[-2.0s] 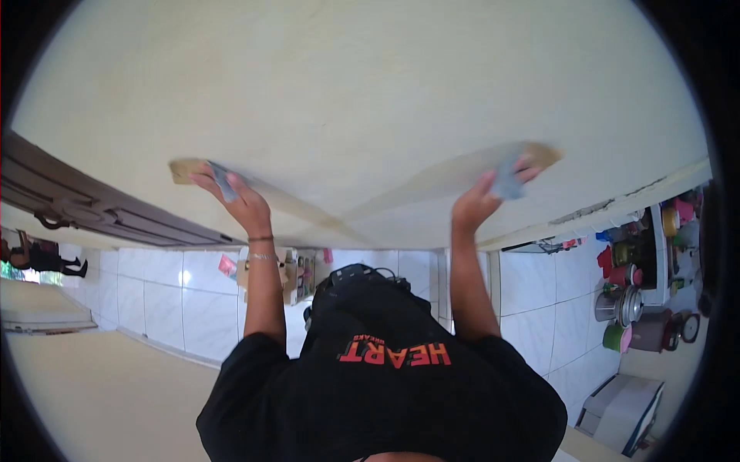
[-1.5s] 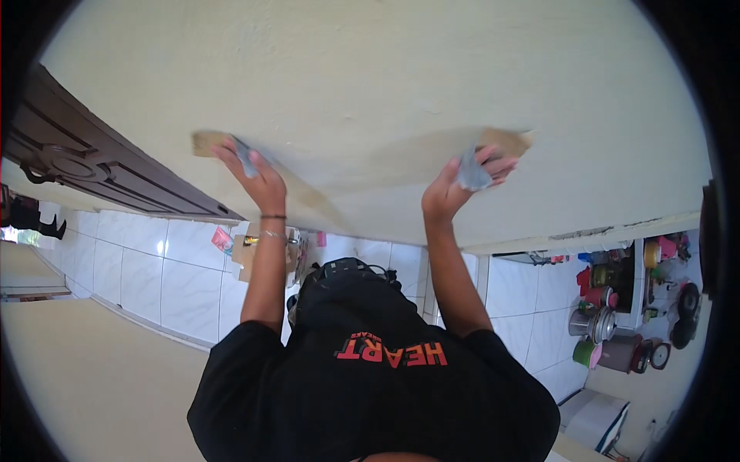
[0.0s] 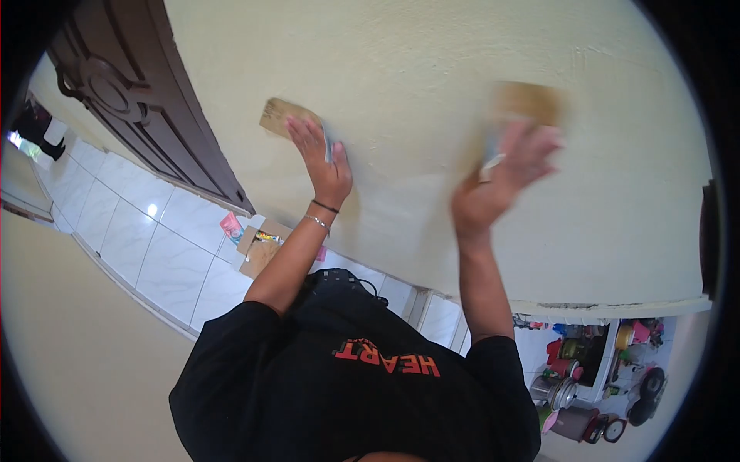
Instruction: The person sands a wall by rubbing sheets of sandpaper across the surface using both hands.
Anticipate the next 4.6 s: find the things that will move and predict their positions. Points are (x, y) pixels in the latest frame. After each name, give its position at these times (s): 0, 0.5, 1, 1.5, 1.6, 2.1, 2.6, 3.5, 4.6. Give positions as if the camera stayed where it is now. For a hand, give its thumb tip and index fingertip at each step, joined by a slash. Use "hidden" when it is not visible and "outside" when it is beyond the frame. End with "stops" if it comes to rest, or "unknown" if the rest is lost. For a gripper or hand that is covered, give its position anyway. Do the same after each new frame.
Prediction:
tan and grey sandpaper sheet with printed grit number: (290, 122) (307, 109) (310, 83) (329, 50) (352, 54) (494, 99) (560, 163) (312, 272) (276, 291)
tan and grey sandpaper sheet with pointed corner: (523, 118) (497, 129) (573, 146) (611, 169) (603, 168) (574, 191) (611, 260) (443, 331) hidden
left hand: (341, 142)/(306, 114) (356, 132)/(331, 98) (369, 106)/(338, 68) (397, 85)/(370, 39) (414, 91)/(386, 45) (510, 141)/(512, 93) (559, 192)/(568, 155) (314, 279)/(308, 281) (242, 278)/(256, 271)
right hand: (490, 148)/(521, 118) (479, 162)/(490, 123) (533, 162)/(563, 138) (569, 180)/(588, 152) (568, 178)/(588, 153) (563, 207)/(575, 180) (599, 262)/(619, 257) (436, 333)/(435, 334) (294, 282)/(283, 280)

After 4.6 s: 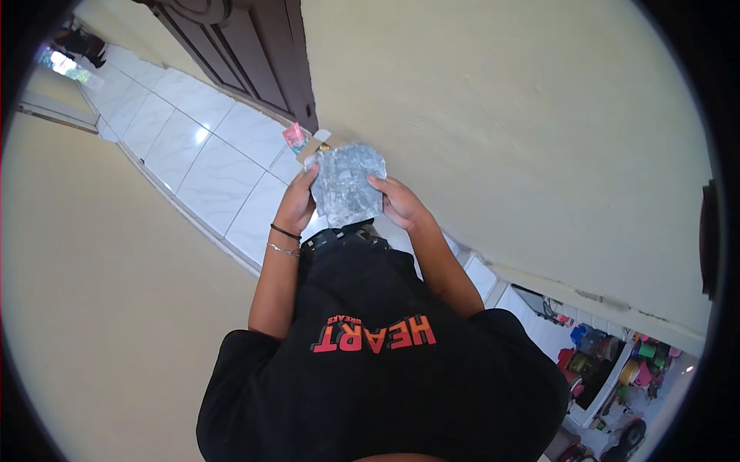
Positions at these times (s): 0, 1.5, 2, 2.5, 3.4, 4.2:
tan and grey sandpaper sheet with printed grit number: (347, 185) (387, 95) (376, 81) (398, 76) (393, 80) outside
tan and grey sandpaper sheet with pointed corner: hidden hidden hidden (450, 77) hidden (565, 82)
left hand: (314, 164)/(329, 162) (367, 87)/(368, 71) (368, 73)/(380, 77) (382, 68)/(398, 74) (373, 71)/(402, 71) outside
right hand: (370, 176)/(356, 177) (401, 91)/(402, 87) (392, 92)/(387, 85) (388, 112)/(416, 88) (413, 92)/(393, 76) (556, 80)/(589, 78)

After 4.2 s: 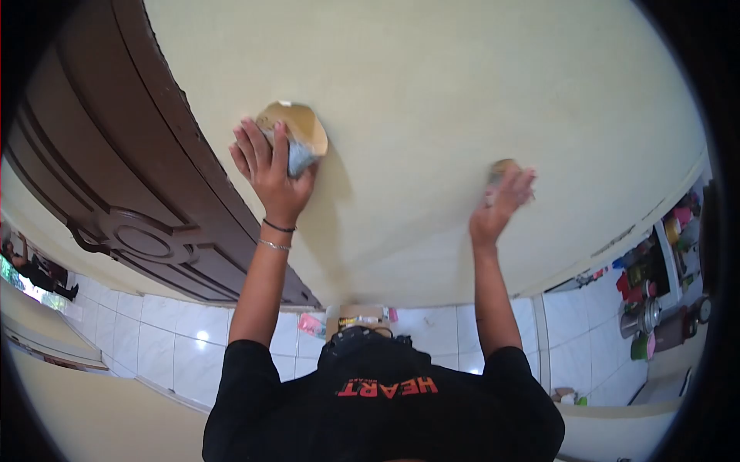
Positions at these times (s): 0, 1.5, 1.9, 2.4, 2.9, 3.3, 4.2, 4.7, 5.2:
tan and grey sandpaper sheet with printed grit number: (291, 136) (253, 100) (401, 101) (353, 77) (297, 133) (294, 149) (292, 151) (248, 75) (312, 237)
tan and grey sandpaper sheet with pointed corner: (504, 181) hidden hidden hidden hidden hidden outside (437, 159) (403, 246)
left hand: (315, 153)/(279, 119) (292, 117)/(268, 88) (388, 116)/(424, 89) (332, 97)/(355, 57) (316, 156)/(314, 125) (317, 163)/(304, 139) (312, 168)/(300, 143) (308, 54)/(286, 20) (320, 242)/(317, 223)
right hand: (497, 183)/(518, 162) outside unknown

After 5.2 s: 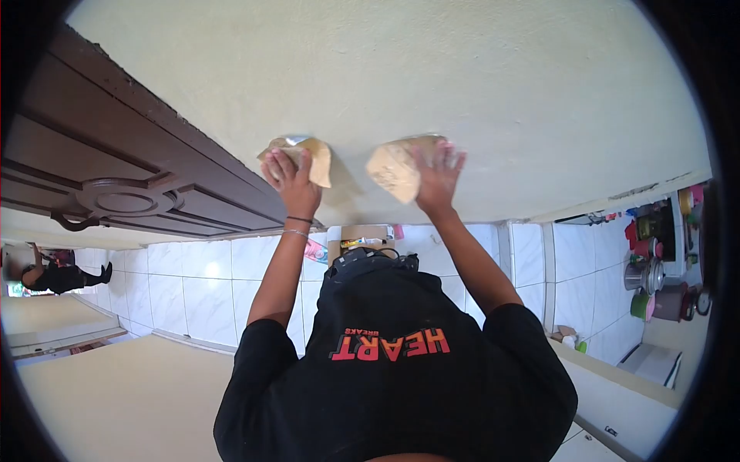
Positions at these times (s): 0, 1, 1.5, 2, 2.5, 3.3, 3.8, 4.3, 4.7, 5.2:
tan and grey sandpaper sheet with printed grit number: (297, 161) (226, 104) (218, 102) (255, 62) hidden hidden hidden hidden hidden hidden
tan and grey sandpaper sheet with pointed corner: (405, 165) (522, 125) (559, 106) (533, 80) hidden hidden hidden hidden hidden hidden
left hand: (308, 164)/(302, 143) (276, 113)/(232, 97) (273, 113)/(224, 99) (291, 80)/(266, 46) unknown
right hand: (411, 165)/(415, 141) (487, 125)/(527, 114) (518, 105)/(554, 91) (498, 82)/(529, 56) unknown

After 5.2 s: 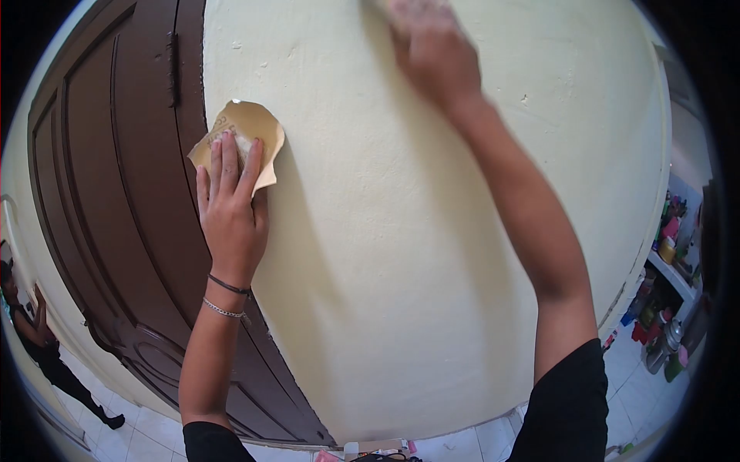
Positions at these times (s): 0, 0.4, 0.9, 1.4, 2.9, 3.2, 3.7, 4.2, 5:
tan and grey sandpaper sheet with printed grit number: (239, 146) (237, 91) (236, 69) (237, 68) (233, 61) (202, 40) outside outside outside
tan and grey sandpaper sheet with pointed corner: (391, 7) (401, 27) (387, 4) outside (627, 84) (653, 147) (569, 26) (595, 20) (590, 26)
left hand: (250, 190)/(262, 141) (268, 113)/(262, 80) (268, 86)/(261, 54) (272, 92)/(261, 58) (260, 79)/(237, 50) (236, 31)/(203, 49) (503, 25)/(504, 3) outside outside
right hand: (398, 39)/(389, 11) (385, 53)/(384, 26) (386, 7)/outside outside (620, 88)/(627, 89) (642, 139)/(645, 148) (567, 32)/(570, 17) (586, 24)/(599, 26) (583, 34)/(592, 33)

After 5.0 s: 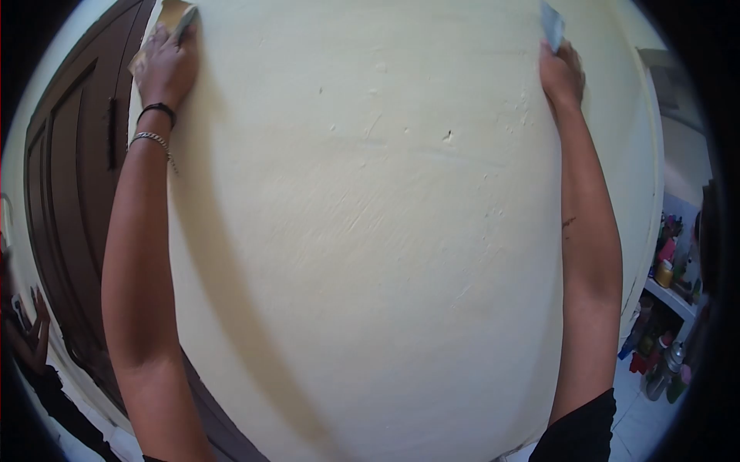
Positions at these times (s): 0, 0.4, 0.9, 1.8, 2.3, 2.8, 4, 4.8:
tan and grey sandpaper sheet with printed grit number: (169, 29) (199, 38) (272, 74) (348, 50) (442, 50) (302, 64) (163, 85) (229, 70)
tan and grey sandpaper sheet with pointed corner: (554, 28) (474, 28) (447, 64) (587, 123) (575, 112) (615, 130) (593, 98) (527, 76)
left hand: (192, 29)/(181, 13) (218, 46)/(211, 25) (288, 102)/(305, 60) (359, 81)/(347, 54) (445, 87)/(450, 52) (322, 106)/(331, 71) (180, 93)/(174, 88) (257, 78)/(247, 51)
right hand: (544, 39)/(558, 37) (475, 43)/(480, 24) (445, 94)/(449, 55) (585, 145)/(593, 123) (577, 133)/(582, 113) (599, 142)/(609, 127) (577, 108)/(586, 97) (537, 98)/(532, 68)

